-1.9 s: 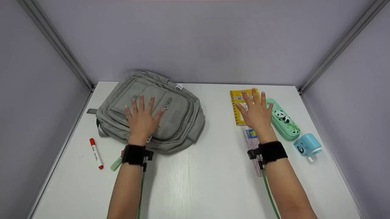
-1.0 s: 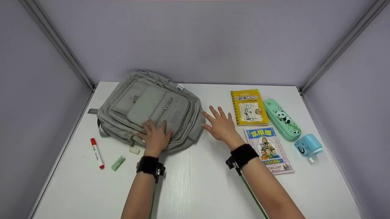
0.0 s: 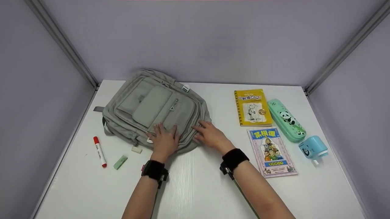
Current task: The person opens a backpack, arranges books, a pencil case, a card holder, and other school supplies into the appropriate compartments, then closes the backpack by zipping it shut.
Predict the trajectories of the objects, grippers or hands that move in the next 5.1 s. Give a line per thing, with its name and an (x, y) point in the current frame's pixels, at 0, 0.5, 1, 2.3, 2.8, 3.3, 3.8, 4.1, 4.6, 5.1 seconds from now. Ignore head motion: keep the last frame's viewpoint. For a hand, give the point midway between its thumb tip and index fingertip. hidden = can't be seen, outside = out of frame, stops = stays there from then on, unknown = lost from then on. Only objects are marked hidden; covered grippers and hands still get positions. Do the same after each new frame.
gray backpack: (157, 111) (166, 113) (177, 115) (196, 119) stops
left hand: (176, 130) (181, 134) (187, 137) (195, 137) (195, 138) (194, 134) (194, 133) unknown
right hand: (193, 132) (199, 140) (203, 149) (194, 163) (196, 162) (197, 154) (221, 112) (235, 105) (234, 109) (232, 117)

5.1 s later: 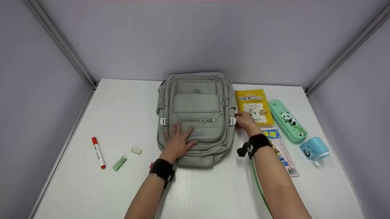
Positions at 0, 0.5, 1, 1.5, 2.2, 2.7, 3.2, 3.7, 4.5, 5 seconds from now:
right hand: (232, 117) (236, 116) (235, 122) (239, 132) (237, 139) (233, 151) (222, 158) (216, 162) (217, 155) (217, 153)

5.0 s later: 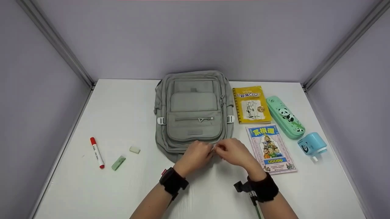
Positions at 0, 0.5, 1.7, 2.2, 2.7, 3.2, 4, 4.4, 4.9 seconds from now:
left hand: (210, 152) (209, 154) (190, 154) (174, 153) (174, 153) (172, 154) (157, 151) (155, 144) (155, 132)
right hand: (215, 150) (210, 148) (219, 146) (223, 145) (210, 148) (191, 149) (193, 149) stops

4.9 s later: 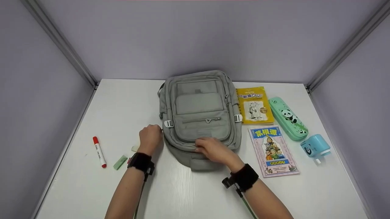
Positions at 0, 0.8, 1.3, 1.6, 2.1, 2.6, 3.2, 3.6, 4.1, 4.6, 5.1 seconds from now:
left hand: (157, 133) (157, 124) (156, 121) (157, 119) (175, 120) (190, 138) (186, 133) (185, 131) (189, 125) (183, 117) (177, 109)
right hand: (196, 151) (196, 152) (194, 152) (196, 149) (198, 143) (199, 139) (207, 135) (214, 131) (216, 120) (215, 109) (216, 104)

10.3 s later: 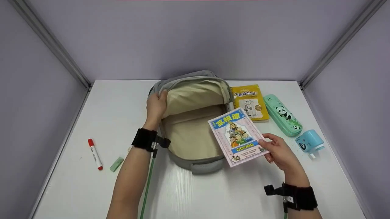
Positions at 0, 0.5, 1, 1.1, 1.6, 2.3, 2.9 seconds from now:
pink illustrated book: (238, 137) (213, 126) (209, 126) (208, 124) (197, 122) (195, 118) (195, 118)
left hand: (163, 96) (162, 90) stops
right hand: (258, 138) (229, 132) (225, 131) (225, 130) (214, 127) (217, 120) (239, 115)

